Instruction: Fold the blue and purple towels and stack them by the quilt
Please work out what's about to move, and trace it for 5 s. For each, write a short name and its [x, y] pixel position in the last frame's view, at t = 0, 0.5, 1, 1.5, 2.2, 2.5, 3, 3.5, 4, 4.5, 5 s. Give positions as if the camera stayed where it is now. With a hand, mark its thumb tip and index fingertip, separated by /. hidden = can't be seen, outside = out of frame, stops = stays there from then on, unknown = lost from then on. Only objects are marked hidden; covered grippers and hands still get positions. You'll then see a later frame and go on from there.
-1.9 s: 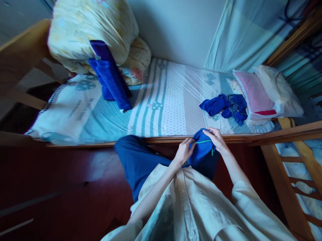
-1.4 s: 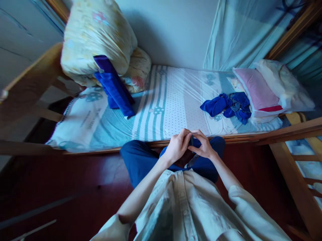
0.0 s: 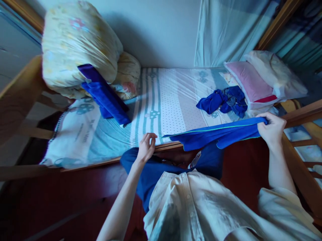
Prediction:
blue towel with green trim: [216, 135] [251, 144] [266, 153] [280, 151] [248, 178] [238, 172] [231, 154] [154, 141] [168, 168] [170, 122] [166, 109]
left hand: [155, 137]/[158, 138] [224, 139]/[224, 135] [225, 142]/[228, 140] [197, 153]/[201, 151] [203, 169]/[199, 169] [196, 157]/[197, 159] [169, 140]/[172, 141] [64, 147]/[74, 146] [101, 174]/[107, 178] unknown
right hand: [261, 121]/[253, 119] [265, 127]/[259, 128] [291, 137]/[278, 138] [310, 131]/[302, 134] [310, 146]/[302, 148] [304, 142]/[297, 144] [309, 123]/[307, 124] [244, 120]/[240, 121] [227, 142]/[229, 142] [220, 99]/[218, 100] [212, 113]/[210, 113]

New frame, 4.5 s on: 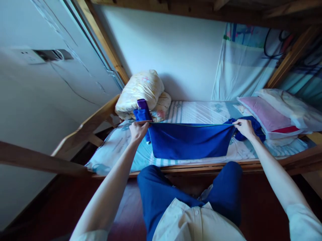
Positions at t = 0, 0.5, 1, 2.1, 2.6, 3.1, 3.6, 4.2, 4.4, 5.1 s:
blue towel with green trim: [190, 140] [189, 129] [188, 140] [186, 135] [186, 135] [185, 131] stops
crumpled bunch of blue towels: [250, 127] [250, 127] [250, 127] [235, 120] [215, 120] stops
right hand: [234, 125]/[232, 126] [227, 138]/[225, 138] [223, 160]/[219, 159] [229, 124]/[232, 122] [213, 131]/[214, 131] [195, 141]/[195, 137] [211, 149]/[212, 144] [195, 149]/[194, 145] stops

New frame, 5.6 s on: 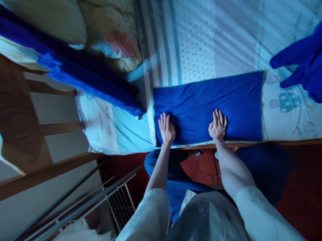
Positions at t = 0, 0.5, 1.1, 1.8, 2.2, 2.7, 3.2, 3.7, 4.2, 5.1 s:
left hand: [173, 122]/[171, 113] [189, 105]/[185, 95] [160, 89]/[160, 84] [165, 98]/[159, 90] [191, 120]/[187, 111] stops
right hand: [213, 122]/[212, 111] [213, 122]/[212, 111] [212, 123]/[212, 111] [213, 123]/[212, 111] [213, 122]/[212, 111] [214, 122]/[213, 110] [198, 112]/[195, 99] [244, 84]/[248, 72] [239, 87]/[245, 77] [224, 89]/[224, 85]

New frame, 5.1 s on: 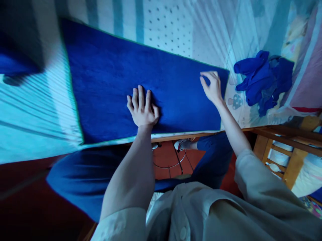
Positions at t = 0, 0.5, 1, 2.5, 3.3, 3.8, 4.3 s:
blue towel with green trim: [150, 90] [150, 90] [158, 89] [167, 100] outside hidden hidden
left hand: [158, 105]/[150, 90] [158, 104]/[151, 90] [169, 128]/[166, 118] [175, 134]/[176, 134] [131, 192]/[132, 184] unknown
right hand: [200, 76]/[199, 73] [173, 60]/[180, 57] [171, 53]/[184, 57] [174, 50]/[180, 48] [265, 46]/[262, 43] outside outside/[312, 160]

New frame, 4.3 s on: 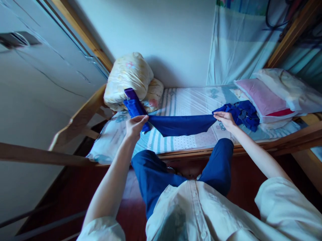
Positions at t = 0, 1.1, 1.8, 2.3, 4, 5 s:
blue towel with green trim: [181, 125] [180, 109] [185, 130] [185, 131] [183, 135] hidden
left hand: [151, 114]/[146, 117] [158, 109]/[155, 108] [168, 144]/[167, 142] unknown
right hand: [211, 116]/[213, 114] [205, 111]/[206, 110] [204, 139]/[202, 138] [205, 143]/[204, 142] [199, 122]/[199, 122] unknown

